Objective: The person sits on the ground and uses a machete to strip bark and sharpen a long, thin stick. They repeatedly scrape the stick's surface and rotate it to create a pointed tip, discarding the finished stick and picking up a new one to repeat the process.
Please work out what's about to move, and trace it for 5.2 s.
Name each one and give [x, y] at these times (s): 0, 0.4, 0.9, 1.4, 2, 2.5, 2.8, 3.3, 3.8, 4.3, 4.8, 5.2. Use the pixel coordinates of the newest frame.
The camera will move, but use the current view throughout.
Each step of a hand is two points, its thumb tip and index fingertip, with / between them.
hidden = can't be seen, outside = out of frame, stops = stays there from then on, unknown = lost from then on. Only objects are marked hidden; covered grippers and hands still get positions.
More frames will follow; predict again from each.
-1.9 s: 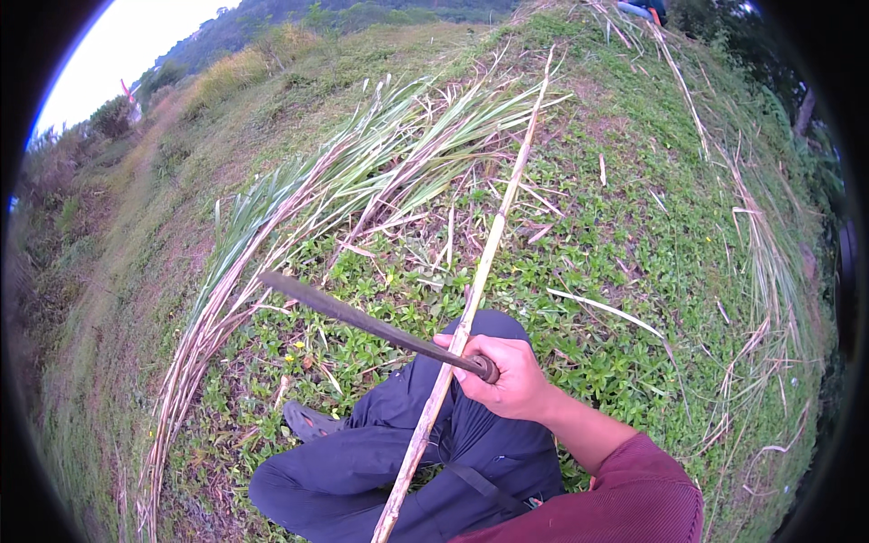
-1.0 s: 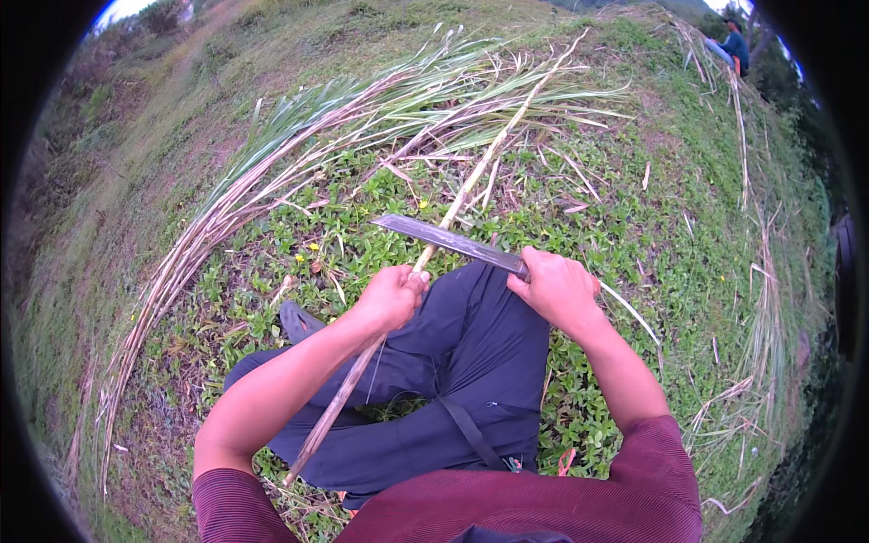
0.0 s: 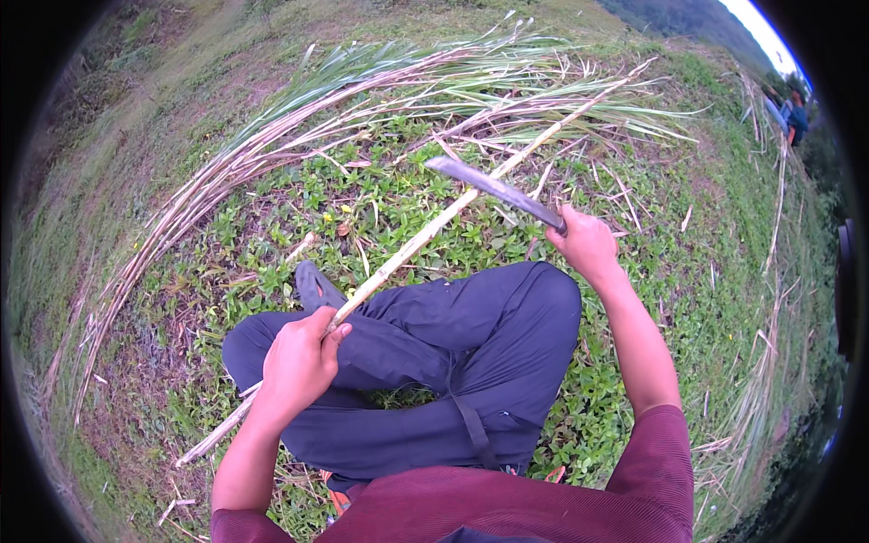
machete with reddish handle: [516, 200] [433, 282] [531, 185] [510, 216] [507, 217] [569, 180] [538, 197] [548, 172] [494, 162] [394, 214] [393, 262] [341, 267]
long pale cane stick: [414, 244] [404, 246] [400, 253] [405, 249] [408, 257] [409, 254] [408, 253] [409, 245] [401, 244] [386, 243] [376, 215] [367, 194]
left hand: [340, 327]/[330, 322] [356, 304]/[344, 306] [352, 310]/[341, 308] [331, 323]/[322, 326] [338, 327]/[327, 326] [332, 330]/[322, 327] [335, 328]/[324, 323] [351, 311]/[339, 306] [344, 326]/[301, 277] [265, 364]/[255, 377] [249, 334]/[244, 358] [261, 295]/[255, 323]
right hand: [555, 218]/[570, 218] [478, 305]/[504, 289] [545, 240]/[564, 242] [553, 238]/[570, 243] [545, 251]/[564, 246] [583, 223]/[597, 228] [571, 231]/[585, 235] [554, 212]/[571, 233] [450, 184]/[475, 185] [423, 263]/[443, 261] [452, 278]/[468, 267] [388, 307]/[407, 291]

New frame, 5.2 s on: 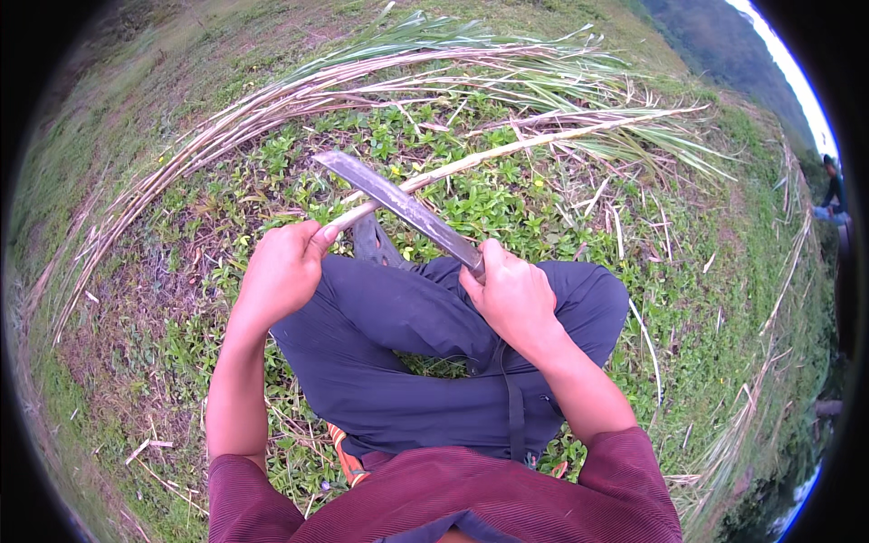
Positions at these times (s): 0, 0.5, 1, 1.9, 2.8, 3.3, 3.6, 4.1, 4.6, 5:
machete with reddish handle: [424, 221] [470, 243] [482, 254] [463, 212] [464, 248] [424, 242] [413, 247] [393, 263] [447, 256] [444, 289]
long pale cane stick: [482, 156] [509, 214] [548, 260] [495, 207] [510, 192] [526, 182] [522, 200] [521, 210] [522, 212] [532, 208]
left hand: [335, 229]/[316, 259] [419, 254]/[404, 287] [465, 299]/[467, 341] [373, 288]/[367, 294] [381, 270]/[374, 276] [375, 238]/[365, 264] [363, 230]/[362, 274] [370, 242]/[370, 284] [378, 246]/[370, 286] [379, 250]/[376, 290]
right hand: [463, 273]/[487, 261] [506, 297]/[527, 292] [500, 332]/[510, 332] [476, 287]/[485, 295] [504, 303]/[527, 295] [465, 300]/[487, 292] [449, 314]/[468, 307] [426, 332]/[447, 326] [487, 316]/[511, 310] [486, 339]/[509, 326]

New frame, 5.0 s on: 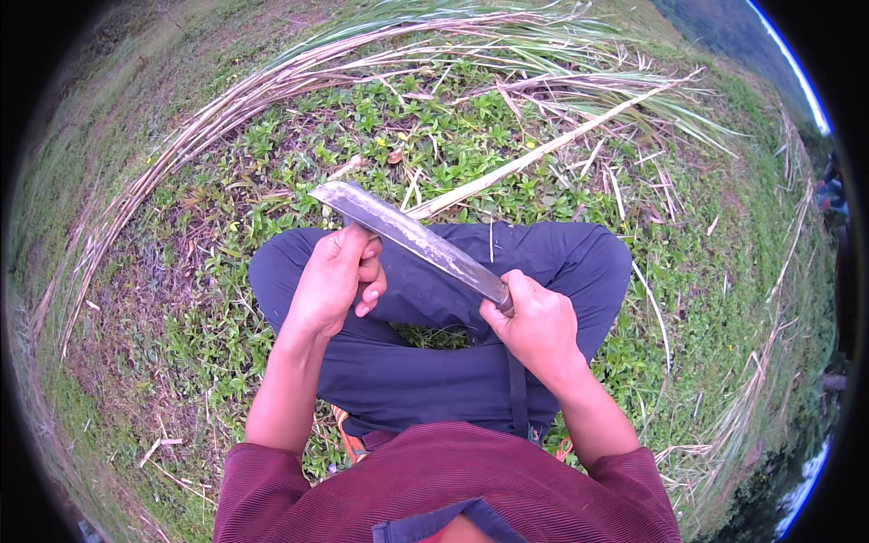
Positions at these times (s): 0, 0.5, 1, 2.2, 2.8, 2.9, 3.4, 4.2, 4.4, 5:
machete with reddish handle: [437, 252] [505, 188] [455, 213] [515, 190] [558, 174] [586, 160] [574, 173] [504, 201] [488, 213] [439, 256]
left hand: [364, 215]/[364, 256] [375, 222]/[387, 267] [365, 220]/[383, 266] [389, 227]/[384, 269] [377, 230]/[373, 273] [383, 231]/[380, 277] [381, 228]/[389, 279] [404, 264]/[405, 282] [394, 258]/[398, 284] [374, 264]/[382, 249]
right hand: [484, 303]/[508, 288] [518, 258]/[534, 262] [496, 273]/[516, 269] [537, 255]/[555, 261] [581, 220]/[598, 226] [600, 209]/[614, 221] [590, 246]/[605, 254] [540, 260]/[560, 261] [528, 269]/[546, 265] [495, 312]/[523, 299]

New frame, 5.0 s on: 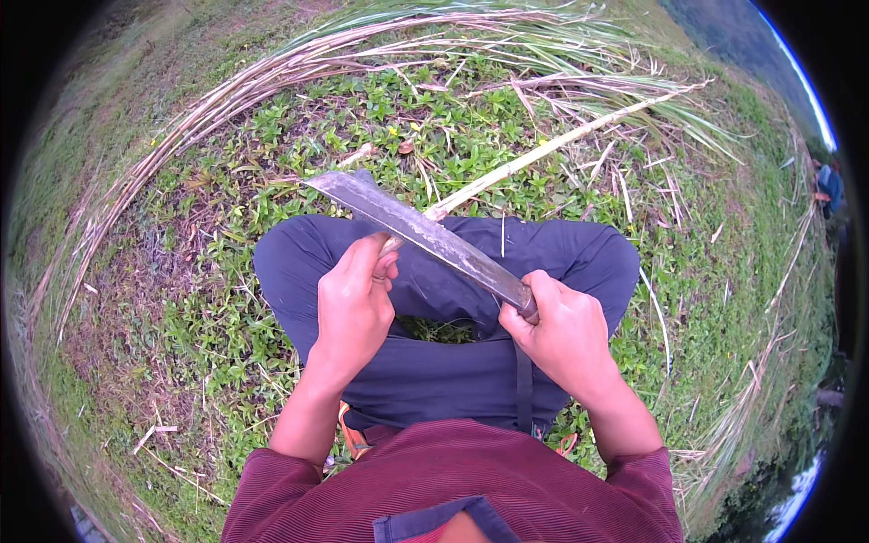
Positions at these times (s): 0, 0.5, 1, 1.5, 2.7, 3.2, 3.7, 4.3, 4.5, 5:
machete with reddish handle: [448, 250] [611, 206] [647, 183] [663, 177] [702, 183] [697, 170] [676, 161] [689, 170] [686, 173] [667, 180]
long pale cane stick: [527, 159] [540, 160] [548, 174] [538, 168] [598, 159] [580, 145] [576, 134] [565, 136] [566, 138] [558, 147]
left hand: [382, 256]/[390, 240] [371, 254]/[384, 221] [348, 270]/[367, 245] [349, 273]/[359, 254] [419, 258]/[406, 299] [406, 258]/[409, 281] [392, 249]/[390, 265] [379, 222]/[372, 243] [368, 217]/[370, 248] [366, 226]/[360, 264]
right hand: [503, 308]/[531, 296] [576, 264]/[592, 267] [626, 229]/[643, 240] [606, 234]/[620, 240] [645, 203]/[654, 213] [626, 205]/[634, 213] [610, 192]/[617, 199] [575, 194]/[592, 198] [567, 207]/[586, 208] [580, 213]/[595, 211]

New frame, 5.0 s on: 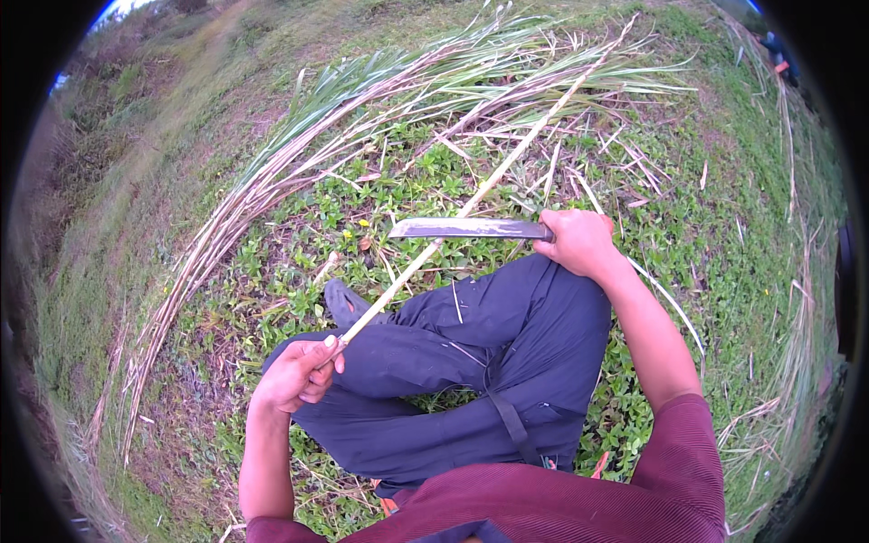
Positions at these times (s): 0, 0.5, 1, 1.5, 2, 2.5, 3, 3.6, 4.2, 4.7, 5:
machete with reddish handle: [502, 228] [616, 200] [601, 235] [582, 210] [582, 210] [582, 210] [593, 236] [561, 222] [569, 180] [529, 200] [509, 214]
long pale cane stick: [478, 197] [508, 180] [504, 196] [509, 220] [482, 226] [434, 268] [475, 288] [479, 266] [454, 256] [435, 262] [430, 261]
left hand: [332, 338]/[338, 369] [329, 362]/[336, 398] [311, 416]/[313, 438] [302, 475]/[313, 494] [246, 465]/[225, 463] [369, 362]/[355, 383] [416, 379]/[410, 405] [429, 354]/[407, 378] [391, 350]/[373, 367] [379, 346]/[363, 343] [369, 339]/[355, 357]
right hand: [539, 242]/[555, 233] [611, 232]/[619, 245] [594, 268]/[607, 276] [585, 220]/[593, 230] [501, 175]/[501, 186] [560, 217]/[560, 215] [604, 261]/[615, 259] [601, 280]/[595, 238] [591, 225]/[581, 193] [575, 243]/[561, 211] [563, 247]/[549, 215]

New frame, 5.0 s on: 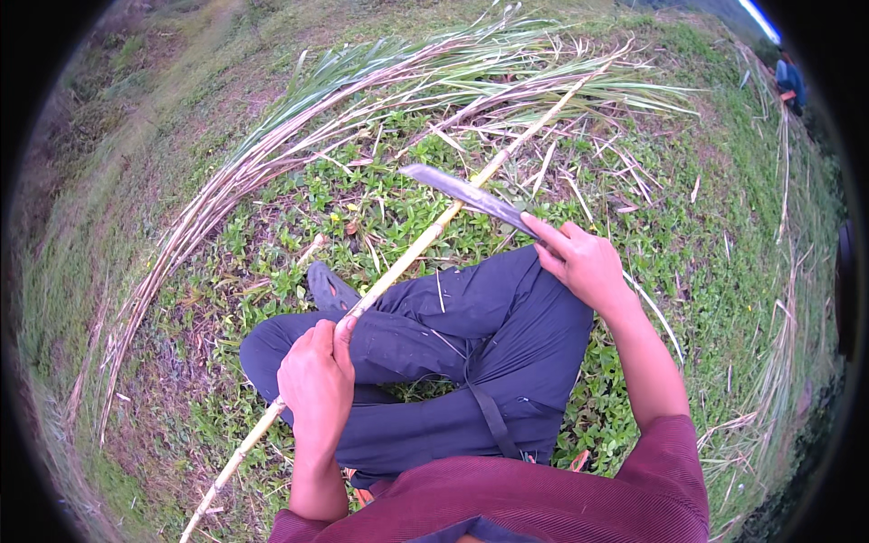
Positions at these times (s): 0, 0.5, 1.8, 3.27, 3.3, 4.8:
machete with reddish handle: [496, 208] [530, 184] [584, 196] [566, 231] stops
long pale cane stick: [414, 250] [415, 252] [403, 226] hidden hidden hidden
left hand: [349, 324]/[334, 342] [343, 326]/[327, 352] [311, 333]/[293, 337] [318, 208]/[307, 196] [333, 221]/[323, 209] [300, 341]/[271, 321]
right hand: [547, 246]/[535, 213] [555, 224]/[549, 193] [592, 230]/[599, 207] unknown

